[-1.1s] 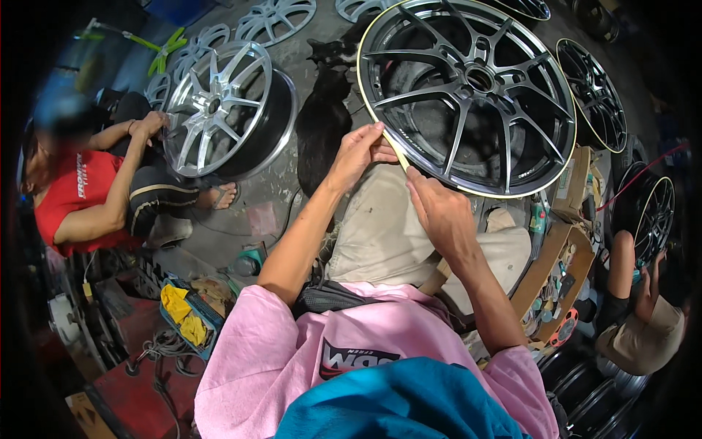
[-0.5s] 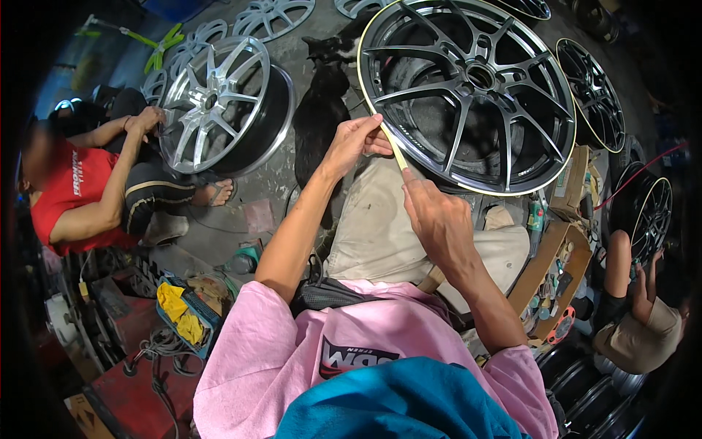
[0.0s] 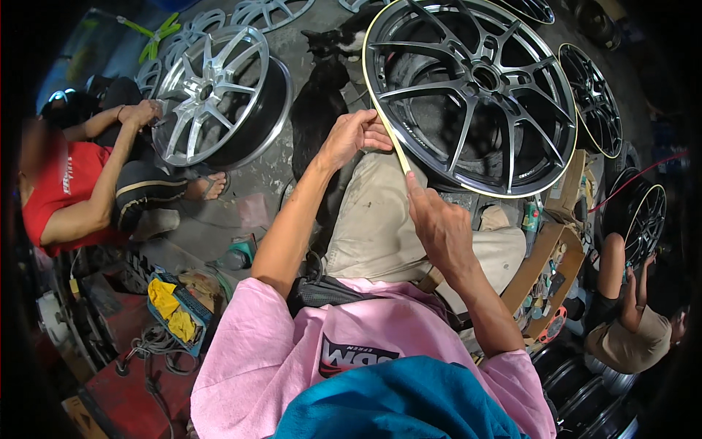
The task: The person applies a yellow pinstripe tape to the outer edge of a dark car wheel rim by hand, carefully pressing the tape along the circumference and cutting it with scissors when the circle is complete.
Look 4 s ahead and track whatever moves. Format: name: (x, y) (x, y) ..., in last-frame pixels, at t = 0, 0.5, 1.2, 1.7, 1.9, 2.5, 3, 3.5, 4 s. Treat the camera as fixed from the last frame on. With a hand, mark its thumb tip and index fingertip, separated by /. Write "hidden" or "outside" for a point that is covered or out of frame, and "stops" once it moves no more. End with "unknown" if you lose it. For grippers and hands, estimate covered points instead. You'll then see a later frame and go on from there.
roll of yellow pinstripe tape: hidden hidden hidden hidden hidden (453, 189) (460, 194) (471, 198) (477, 200)
left hand: (372, 108)/(390, 123) (380, 106)/(387, 121) (387, 119)/(390, 127) (397, 134)/(399, 141) (400, 139)/(403, 146) (407, 147)/(409, 151) (418, 157)/(417, 160) (426, 164)/(423, 166) (433, 172)/(430, 171)
right hand: (413, 208)/(414, 175) (417, 211)/(413, 173) (440, 206)/(429, 173) (447, 205)/(434, 171) (450, 206)/(435, 171) (453, 203)/(435, 171) (461, 210)/(444, 177) (471, 213)/(453, 181) (478, 216)/(461, 189)

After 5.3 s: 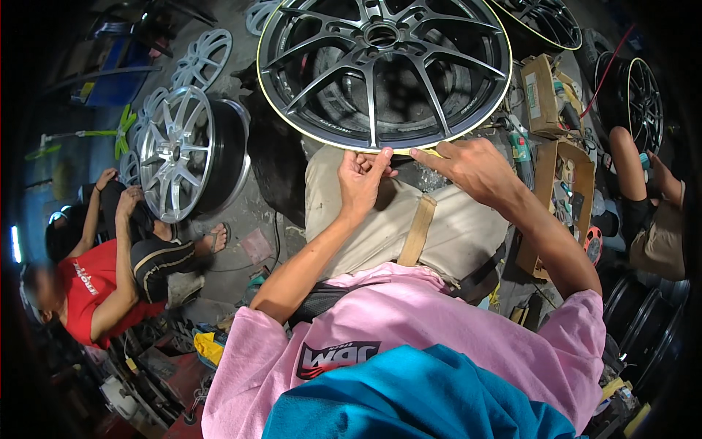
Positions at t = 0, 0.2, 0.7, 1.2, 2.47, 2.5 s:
dark alloy wheel rim: (383, 50) (384, 51) (381, 50) (386, 51) (440, 68) (440, 68)
roll of yellow pinstripe tape: (445, 150) (447, 152) (445, 152) (519, 216) (486, 185) (486, 185)
left hand: (387, 151)/(379, 150) (390, 151)/(379, 146) (405, 147)/(395, 146) (413, 141)/(400, 138) (421, 171)/(399, 132) (422, 171)/(399, 131)
right hand: (449, 168)/(419, 149) (451, 169)/(420, 150) (442, 171)/(419, 152) (530, 205)/(527, 193) (504, 238)/(505, 237) (503, 238)/(506, 235)

